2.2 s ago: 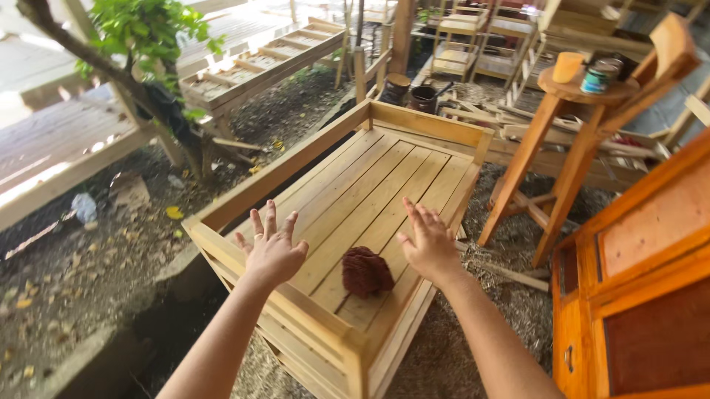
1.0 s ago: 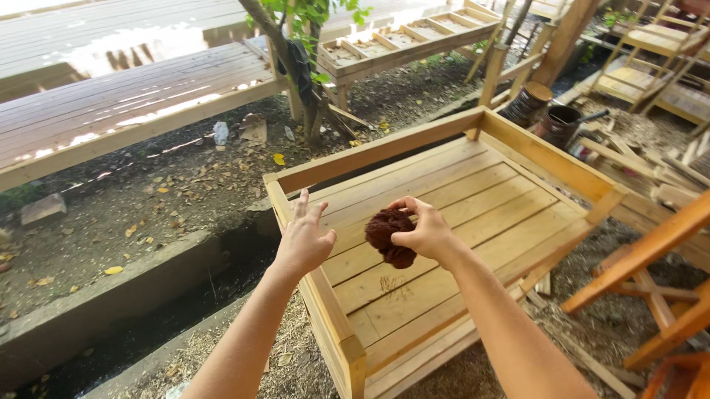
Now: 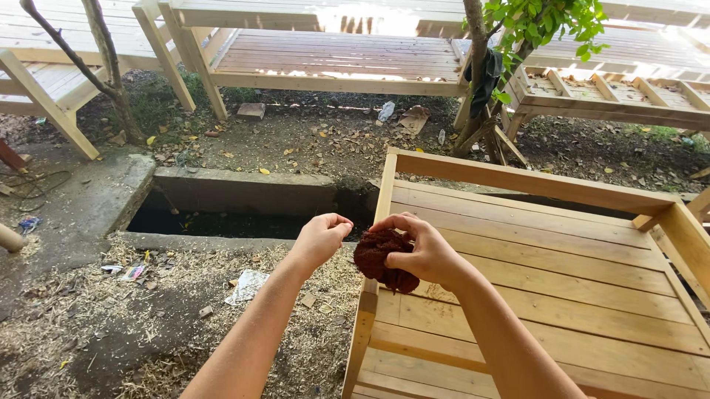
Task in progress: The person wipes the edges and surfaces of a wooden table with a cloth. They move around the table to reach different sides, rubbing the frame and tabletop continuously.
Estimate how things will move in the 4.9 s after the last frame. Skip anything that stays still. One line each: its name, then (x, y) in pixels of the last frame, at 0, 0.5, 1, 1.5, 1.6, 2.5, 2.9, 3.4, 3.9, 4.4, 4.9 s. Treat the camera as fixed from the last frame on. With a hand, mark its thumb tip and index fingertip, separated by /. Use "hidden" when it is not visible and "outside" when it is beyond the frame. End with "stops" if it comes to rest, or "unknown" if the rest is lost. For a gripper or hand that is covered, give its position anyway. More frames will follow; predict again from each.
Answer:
dark reddish-brown cloth: (385, 259) (381, 292) (382, 315) (381, 323) (384, 324) (394, 336) (396, 316) (395, 342) (399, 344) (384, 351) (389, 348)
left hand: (349, 225)/(349, 229) (342, 248)/(344, 249) (347, 276)/(350, 275) (349, 289)/(353, 287) (349, 291)/(353, 288) (352, 300)/(356, 296) (351, 299)/(355, 295) (352, 302)/(356, 298) (349, 304)/(353, 299) (353, 305)/(357, 301) (350, 311)/(354, 307)
right hand: (389, 262)/(372, 235) (387, 294)/(367, 268) (394, 325)/(372, 288) (364, 359)/(376, 298) (370, 350)/(375, 298) (395, 357)/(378, 330) (394, 335)/(386, 304) (390, 369)/(378, 336) (387, 369)/(382, 347) (376, 379)/(368, 359) (383, 376)/(378, 346)

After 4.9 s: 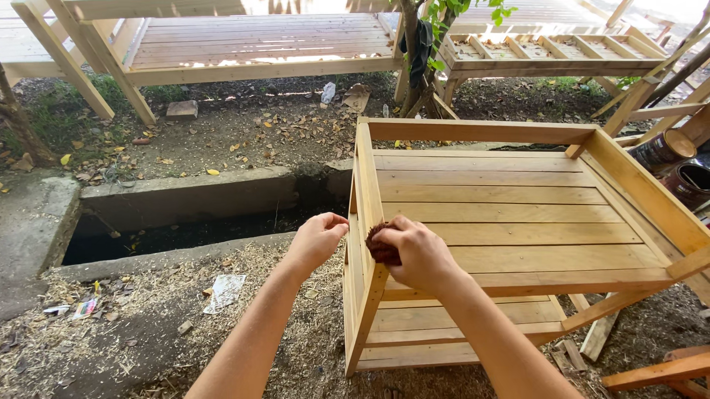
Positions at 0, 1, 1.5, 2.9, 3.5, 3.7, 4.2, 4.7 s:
dark reddish-brown cloth: (384, 243) (386, 249) (388, 249) (360, 170) (353, 148) (351, 141) (351, 133) (355, 151)
left hand: (345, 226)/(346, 226) (387, 273)/(372, 247) (377, 276)/(370, 246) (347, 190)/(343, 178) (346, 178)/(339, 163) (343, 178)/(337, 164) (344, 174)/(337, 161) (340, 178)/(336, 165)
right hand: (384, 263)/(375, 242) (392, 270)/(378, 250) (396, 266)/(378, 245) (361, 178)/(354, 168) (359, 154)/(350, 140) (356, 148)/(349, 135) (356, 140)/(346, 128) (364, 160)/(352, 152)

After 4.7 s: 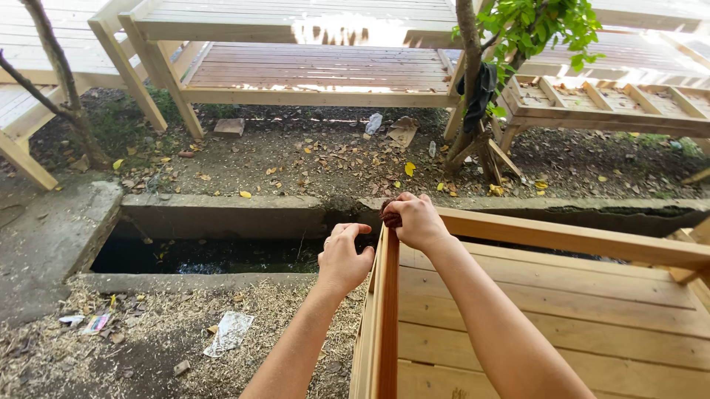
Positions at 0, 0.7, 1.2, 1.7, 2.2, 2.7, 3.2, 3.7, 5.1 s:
dark reddish-brown cloth: (392, 214) (404, 296) (407, 378) outside outside (401, 392) (399, 389) (402, 380) (405, 387)
left hand: (369, 250)/(367, 231) (361, 303)/(367, 262) (368, 312)/(375, 278) (379, 316)/(382, 280) (387, 369)/(385, 338) (376, 372)/(374, 342) (373, 367)/(371, 334) (369, 371)/(371, 338) (364, 365)/(362, 339)
right hand: (400, 226)/(388, 215) (412, 316)/(396, 293) outside/(391, 377) outside/(431, 388) (416, 396)/(424, 371) outside/(400, 380) (387, 398)/(394, 372) (399, 379)/(398, 353) (404, 386)/(400, 357)

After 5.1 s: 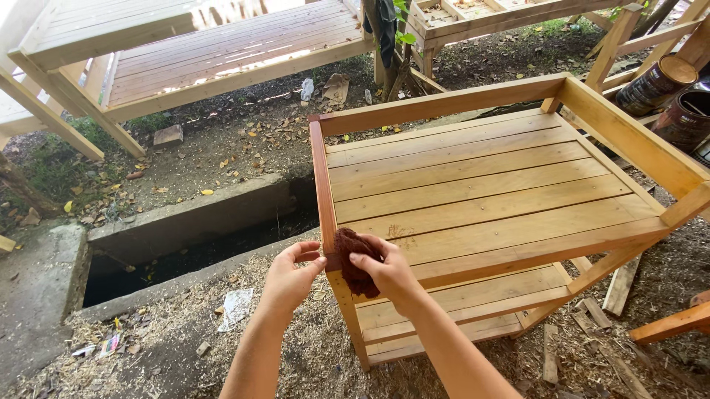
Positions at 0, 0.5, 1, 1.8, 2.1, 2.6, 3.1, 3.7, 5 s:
dark reddish-brown cloth: (357, 262) (364, 258) (367, 259) (339, 224) (333, 215) (326, 187) (324, 172) (320, 182) (312, 178)
left hand: (323, 260)/(319, 244) (315, 240)/(319, 229) (322, 228)/(327, 220) (295, 212)/(298, 207) (295, 208)/(295, 203) (292, 194)/(293, 191) (290, 193)/(291, 191) (288, 196)/(289, 194) (278, 201)/(277, 198)
right hand: (354, 259)/(349, 244) (357, 257)/(357, 234) (362, 265)/(361, 242) (334, 227)/(332, 208) (328, 217)/(327, 198) (321, 185)/(318, 170) (322, 166)/(322, 151) (323, 172)/(318, 162) (312, 177)/(307, 163)

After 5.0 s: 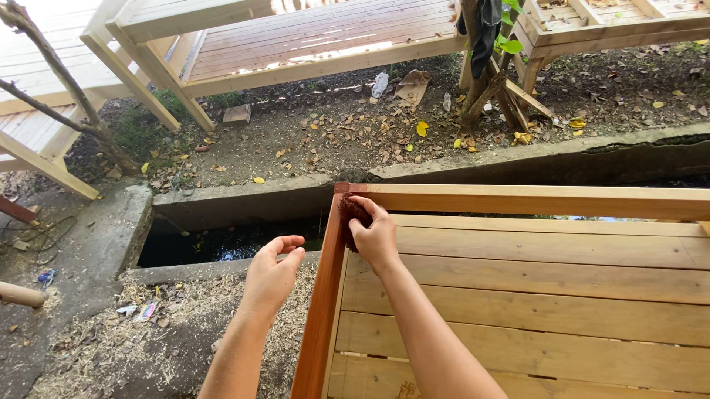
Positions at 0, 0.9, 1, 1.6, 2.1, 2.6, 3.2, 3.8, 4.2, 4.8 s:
dark reddish-brown cloth: (353, 219) (350, 296) (353, 308) (364, 379) outside outside (301, 371) (334, 372) (368, 370) (377, 357)
left hand: (302, 250)/(303, 242) (292, 303)/(298, 290) (292, 315)/(297, 301) (312, 377)/(323, 357) (303, 385)/(310, 358) outside/(280, 358) (300, 376)/(279, 341) (341, 375)/(329, 328) (377, 366)/(367, 324) (386, 340)/(388, 318)
right hand: (353, 219)/(350, 200) (350, 301)/(343, 276) (353, 313)/(346, 288) (363, 387)/(356, 352) outside/(331, 396) outside/(309, 376) (353, 345)/(338, 333) (393, 317)/(389, 300) (422, 344)/(421, 325) (430, 328)/(428, 311)

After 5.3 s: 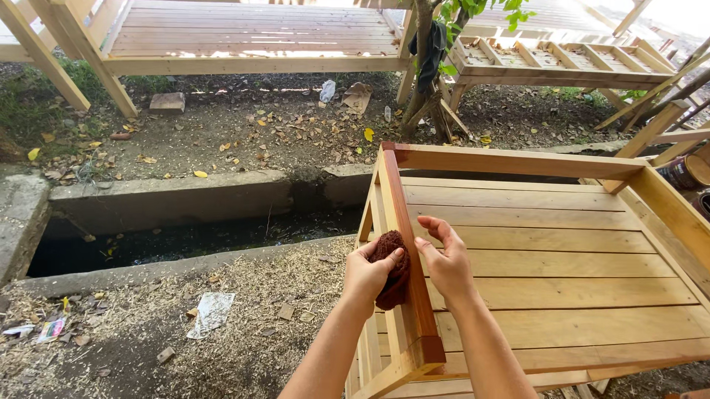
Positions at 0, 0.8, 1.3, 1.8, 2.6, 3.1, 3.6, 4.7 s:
dark reddish-brown cloth: (392, 268) (390, 236) (387, 210) (382, 198) (368, 198) (378, 211) (367, 205) (384, 233)
left hand: (401, 250)/(396, 240) (399, 219)/(396, 212) (393, 195)/(381, 185) (388, 179)/(384, 168) (373, 194)/(363, 182) (380, 214)/(378, 199) (368, 204)/(363, 188) (388, 240)/(385, 215)
right hand: (420, 238)/(419, 221) (419, 211)/(417, 194) (414, 202)/(418, 180) (422, 202)/(427, 182) (421, 209)/(424, 195) (416, 208)/(419, 194) (429, 210)/(430, 197) (421, 235)/(419, 221)

